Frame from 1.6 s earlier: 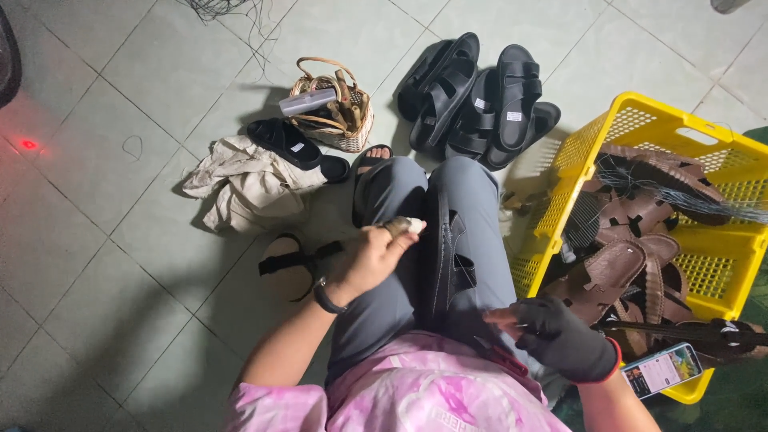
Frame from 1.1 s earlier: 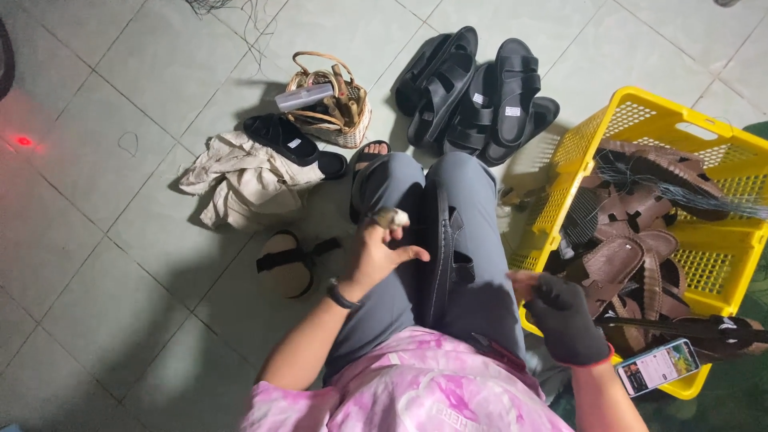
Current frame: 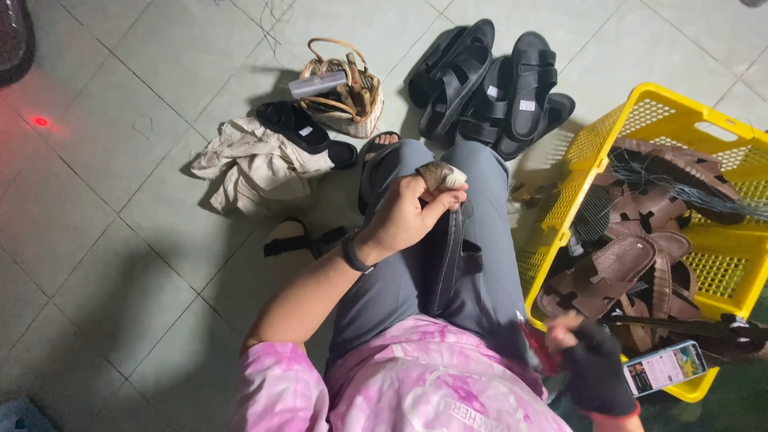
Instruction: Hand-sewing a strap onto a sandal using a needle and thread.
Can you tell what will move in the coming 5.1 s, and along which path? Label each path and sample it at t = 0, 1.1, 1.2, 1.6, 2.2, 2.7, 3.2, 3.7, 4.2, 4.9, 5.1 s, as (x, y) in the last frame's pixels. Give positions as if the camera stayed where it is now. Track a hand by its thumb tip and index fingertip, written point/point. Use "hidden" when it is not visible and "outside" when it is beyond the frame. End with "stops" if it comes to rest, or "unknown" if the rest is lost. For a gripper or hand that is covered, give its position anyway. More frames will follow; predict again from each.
black sandal: (454, 252) (454, 252) (454, 252) (454, 252) (454, 252) (454, 252) (454, 252) (454, 252) (454, 252) (457, 245) (430, 236)
red thread snips: (536, 346) (508, 325) (521, 325) (487, 269) (495, 246) (470, 216) (477, 213) (443, 215) (450, 213) (510, 301) (484, 324)
left hand: (459, 196)/(464, 187) (466, 208)/(469, 199) (463, 206)/(468, 198) (452, 200)/(458, 194) (462, 197)/(459, 192) (466, 196)/(466, 196) (430, 174)/(429, 180) (418, 210)/(411, 224) (357, 175)/(355, 177) (483, 197)/(451, 185) (441, 178)/(428, 173)
right hand: (553, 337)/(552, 342) (499, 333)/(508, 329) (505, 336)/(519, 328) (507, 285)/(507, 279) (502, 247)/(496, 237) (467, 225)/(471, 200) (473, 225)/(476, 203) (462, 209)/(458, 202) (472, 221)/(476, 203) (504, 298)/(494, 281) (485, 275)/(481, 258)

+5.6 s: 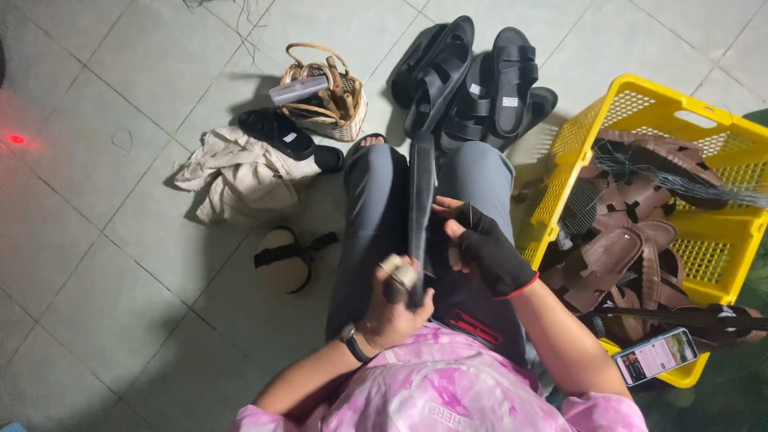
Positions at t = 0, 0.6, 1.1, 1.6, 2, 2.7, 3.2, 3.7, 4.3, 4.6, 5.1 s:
black sandal: (421, 214) (432, 219) (441, 220) (439, 217) stops
wooden-handled sewing awl: (455, 257) (460, 273) (463, 286) (465, 286) (469, 290) (484, 292) stops
length of dark thread: hidden hidden hidden hidden hidden hidden hidden hidden (415, 222) (382, 216) (415, 237)
left hand: (431, 290)/(419, 264) (448, 299)/(422, 236) (451, 306)/(430, 231) (448, 305)/(430, 231) (452, 295)/(434, 232) (449, 300)/(434, 234) (430, 266)/(426, 236) (428, 263)/(427, 243) (415, 236)/(407, 188) (293, 224)/(293, 220) (382, 251)/(381, 218)
right hand: (446, 217)/(438, 196) (448, 241)/(461, 209) (477, 305)/(459, 276) (473, 297)/(458, 280) (480, 305)/(474, 287) (486, 227)/(484, 226) (577, 191)/(588, 193) (569, 192)/(582, 198) (422, 246)/(423, 225) (511, 225)/(487, 211) (452, 278)/(461, 254)

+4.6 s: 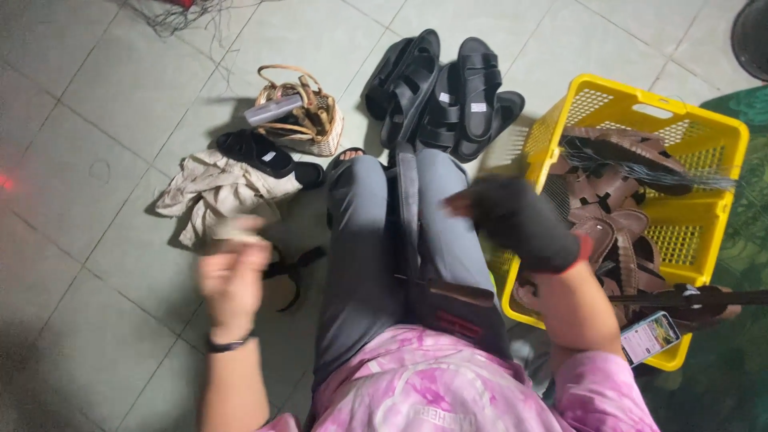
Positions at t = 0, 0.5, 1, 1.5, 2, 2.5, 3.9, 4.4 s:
wooden-handled sewing awl: (458, 292) (458, 292) (458, 292) (427, 278) hidden hidden (439, 278) (438, 283)
length of dark thread: (348, 223) (380, 241) (273, 250) (358, 241) (400, 276) (372, 272) hidden hidden
left hand: (263, 239)/(263, 234) (350, 257)/(346, 224) (322, 303)/(344, 267) (408, 290)/(397, 269) (389, 280)/(386, 271) (344, 268)/(335, 257) (421, 296)/(400, 250) (426, 285)/(403, 248)
right hand: (469, 221)/(447, 209) (418, 277)/(425, 253) (418, 280)/(419, 221) (428, 299)/(420, 269) (650, 165)/(670, 128) (447, 288)/(439, 248) (446, 289)/(419, 269) (440, 296)/(432, 277)

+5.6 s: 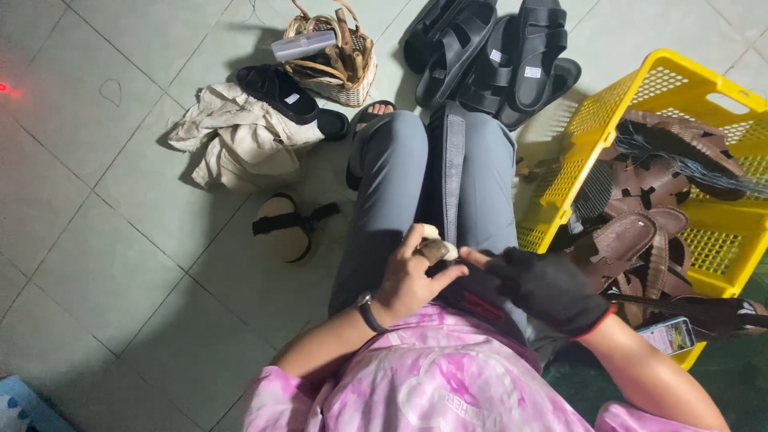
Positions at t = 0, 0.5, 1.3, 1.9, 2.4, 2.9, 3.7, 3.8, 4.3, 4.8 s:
wooden-handled sewing awl: (478, 264) hidden hidden (486, 269) (491, 270) (482, 250) (472, 254) (470, 253) (471, 255) (463, 247)
left hand: (468, 268)/(447, 253) (459, 277)/(450, 276) (458, 276)/(435, 233) (404, 219)/(392, 259) (398, 228)/(422, 255) (444, 268)/(409, 245) (448, 274)/(430, 217) (448, 274)/(430, 217) (450, 268)/(434, 222) (435, 263)/(411, 252)
right hand: (500, 275)/(476, 252) (472, 272)/(471, 249) (563, 213)/(568, 180) (464, 273)/(463, 268) (480, 277)/(472, 271) (458, 258)/(451, 250) (475, 263)/(453, 239) (475, 262)/(453, 240) (481, 266)/(458, 245) (469, 268)/(468, 250)

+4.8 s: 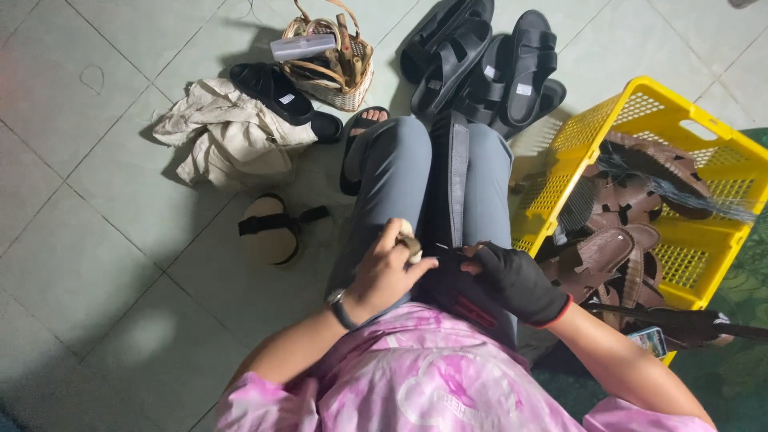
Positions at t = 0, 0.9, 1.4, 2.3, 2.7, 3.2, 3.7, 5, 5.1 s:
wooden-handled sewing awl: (463, 251) (493, 260) (491, 265) (487, 271) (483, 262) (479, 262) (470, 264) stops
length of dark thread: hidden (467, 264) (455, 258) (433, 248) (419, 247) (404, 245) hidden hidden hidden
left hand: (437, 265)/(414, 254) (461, 271)/(450, 261) (439, 288)/(428, 292) (397, 217)/(418, 226) (444, 279)/(427, 250) (383, 219)/(353, 213) (448, 282)/(434, 228) (452, 276)/(436, 237) (451, 275)/(436, 234)
right hand: (469, 272)/(468, 255) (485, 290)/(473, 270) (491, 274)/(487, 275) (468, 289)/(466, 275) (461, 275)/(458, 267) (486, 278)/(472, 247) (472, 277)/(456, 256) (491, 282)/(466, 260) (493, 281)/(464, 259)

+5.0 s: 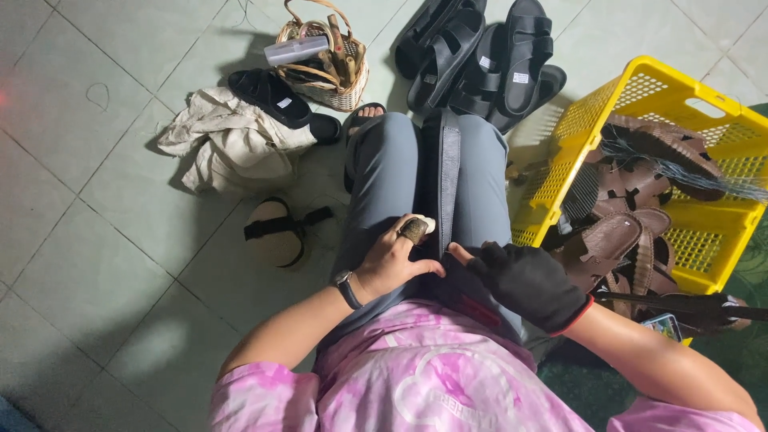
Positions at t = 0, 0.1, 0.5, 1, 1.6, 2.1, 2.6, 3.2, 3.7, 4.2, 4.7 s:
black sandal: (446, 192) (447, 191) (446, 190) (443, 211) stops
wooden-handled sewing awl: (466, 260) (466, 259) (449, 252) (443, 272) (446, 270) (472, 272) hidden hidden (476, 278) (462, 267) (467, 270)
left hand: (447, 269)/(429, 232) (446, 269)/(429, 229) (450, 270)/(430, 227) (438, 295)/(426, 244) (422, 268)/(419, 258) (457, 278)/(442, 259) (445, 292)/(432, 296) (437, 293)/(408, 281) (415, 264)/(411, 290) (439, 291)/(402, 268) (441, 288)/(430, 230)
right hand: (486, 274)/(460, 253) (489, 273)/(458, 252) (453, 267)/(445, 243) (453, 298)/(448, 277) (455, 291)/(449, 261) (492, 295)/(482, 278) (477, 298)/(465, 281) (474, 291)/(461, 244) (461, 294)/(461, 287) (453, 280)/(450, 274) (469, 289)/(452, 259)

